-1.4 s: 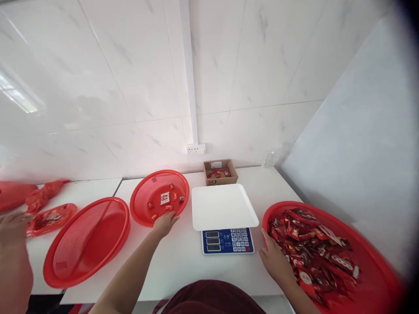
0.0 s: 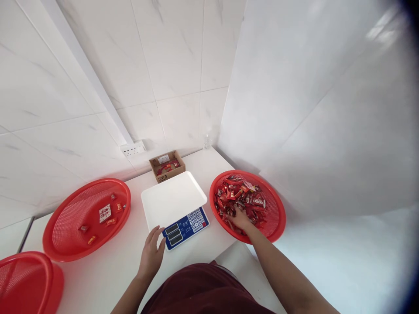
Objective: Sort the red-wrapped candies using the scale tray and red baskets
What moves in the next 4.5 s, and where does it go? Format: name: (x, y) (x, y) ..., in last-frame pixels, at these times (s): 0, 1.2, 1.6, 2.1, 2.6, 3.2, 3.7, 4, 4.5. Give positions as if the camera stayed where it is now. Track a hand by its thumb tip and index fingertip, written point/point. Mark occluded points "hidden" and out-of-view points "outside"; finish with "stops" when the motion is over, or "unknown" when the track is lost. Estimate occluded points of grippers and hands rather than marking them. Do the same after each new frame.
red polka-dot candy packet: hidden (245, 196) (218, 203) (174, 222) (163, 226) (159, 257) (159, 258) (163, 256) (166, 257)
pair of dark red candy packets: hidden hidden (226, 202) (190, 208) (185, 206) (178, 204) stops
left hand: (163, 238)/(164, 229) (171, 242)/(175, 236) (185, 235)/(182, 224) (174, 213)/(174, 210) (162, 219)/(158, 215) (161, 248)/(158, 242) (163, 254)/(161, 244) (168, 253)/(166, 245) (171, 254)/(169, 245)
right hand: (227, 214)/(232, 206) (244, 201)/(249, 195) (218, 208)/(219, 199) (182, 214)/(182, 211) (182, 208)/(186, 197) (177, 204)/(181, 193) (229, 214)/(228, 209) (233, 226)/(234, 214) unknown

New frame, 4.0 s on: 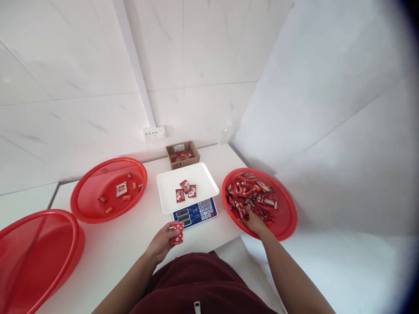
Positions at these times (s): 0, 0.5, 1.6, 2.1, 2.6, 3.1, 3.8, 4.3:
red polka-dot candy packet: (177, 233) (178, 234) (176, 218) (179, 193) (176, 187) stops
red candy packet with round logo: hidden hidden (243, 216) (242, 215) (244, 210) (200, 229) (193, 225) (189, 225)
left hand: (182, 230)/(179, 223) (184, 232)/(182, 225) (179, 212)/(176, 211) (180, 192)/(173, 186) (186, 218)/(184, 216) (201, 223)/(202, 228) (189, 219)/(189, 222) (186, 217)/(187, 222)

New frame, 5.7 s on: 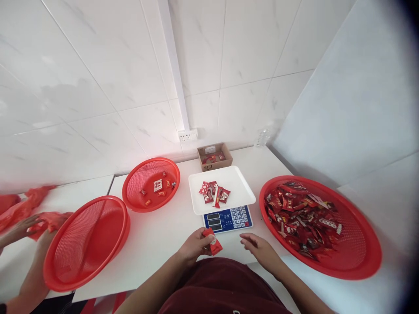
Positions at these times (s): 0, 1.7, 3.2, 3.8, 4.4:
red plastic basket: (151, 184) (151, 184) (157, 197) (89, 245) (89, 245)
red plastic basket: (87, 242) (87, 242) (87, 242) (85, 243) (119, 188)
left hand: (216, 236)/(212, 237) (190, 250)/(192, 246) (142, 222)/(144, 226) (133, 216)/(122, 213) (114, 217)/(126, 205)
right hand: (241, 237)/(237, 236) (277, 229)/(281, 223) (273, 237)/(278, 235) stops

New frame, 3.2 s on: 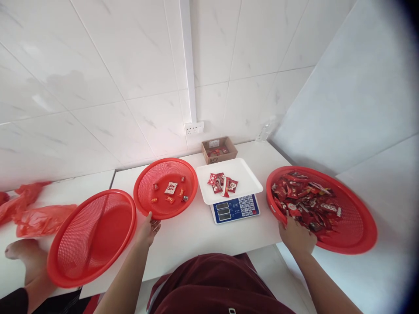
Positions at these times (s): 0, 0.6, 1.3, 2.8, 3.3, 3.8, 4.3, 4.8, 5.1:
red plastic basket: (166, 188) (155, 219) stops
red plastic basket: (92, 237) (91, 237) (125, 181) (166, 178) stops
red polka-dot candy packet: (213, 180) (213, 180) (213, 180) hidden hidden (164, 186) stops
dark red candy packet: (217, 188) (217, 188) (217, 188) hidden (200, 175) (172, 183) stops
pair of dark red candy packets: (228, 183) (228, 183) (228, 183) (228, 183) (228, 183) (228, 183) (228, 180) (200, 169) (190, 178)
left hand: (152, 213)/(155, 217) (142, 208)/(129, 206) (121, 210)/(133, 198) unknown

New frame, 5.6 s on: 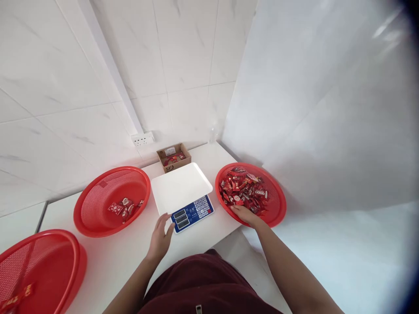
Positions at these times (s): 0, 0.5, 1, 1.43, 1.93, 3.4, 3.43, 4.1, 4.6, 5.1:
bright red candy packet: hidden hidden (232, 200) (224, 200) (180, 194) (177, 194) stops
red candy packet with white emblem: hidden hidden hidden (228, 213) (210, 212) (185, 228) stops
left hand: (171, 223)/(171, 215) (184, 219)/(183, 213) (187, 221)/(188, 215) (205, 217)/(203, 212) (179, 195)/(178, 196) (187, 223)/(187, 223) stops
right hand: (231, 208)/(229, 208) (232, 203)/(231, 198) (235, 202)/(231, 199) (226, 205)/(222, 201) (209, 211)/(207, 202) (233, 209)/(230, 203) (233, 209)/(230, 203) (228, 209)/(227, 207) (229, 205)/(227, 206) (230, 209)/(229, 207)

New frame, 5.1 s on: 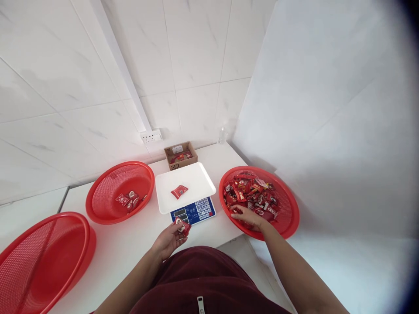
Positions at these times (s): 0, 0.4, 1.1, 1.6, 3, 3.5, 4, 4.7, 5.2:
red candy packet with white emblem: (183, 227) (183, 227) (175, 231) (175, 231) (188, 196) stops
handful of red candy packets: (237, 210) (248, 203) (204, 190) (194, 189) (189, 187) stops
left hand: (184, 223)/(183, 223) (184, 225)/(183, 224) (173, 227)/(174, 229) (173, 227)/(174, 228) (182, 199)/(174, 198) (192, 218)/(191, 217) (186, 227)/(184, 227) stops
right hand: (231, 214)/(231, 211) (243, 201)/(246, 200) (195, 186)/(199, 184) (190, 187)/(197, 177) (213, 213)/(213, 209) (240, 214)/(239, 208) unknown

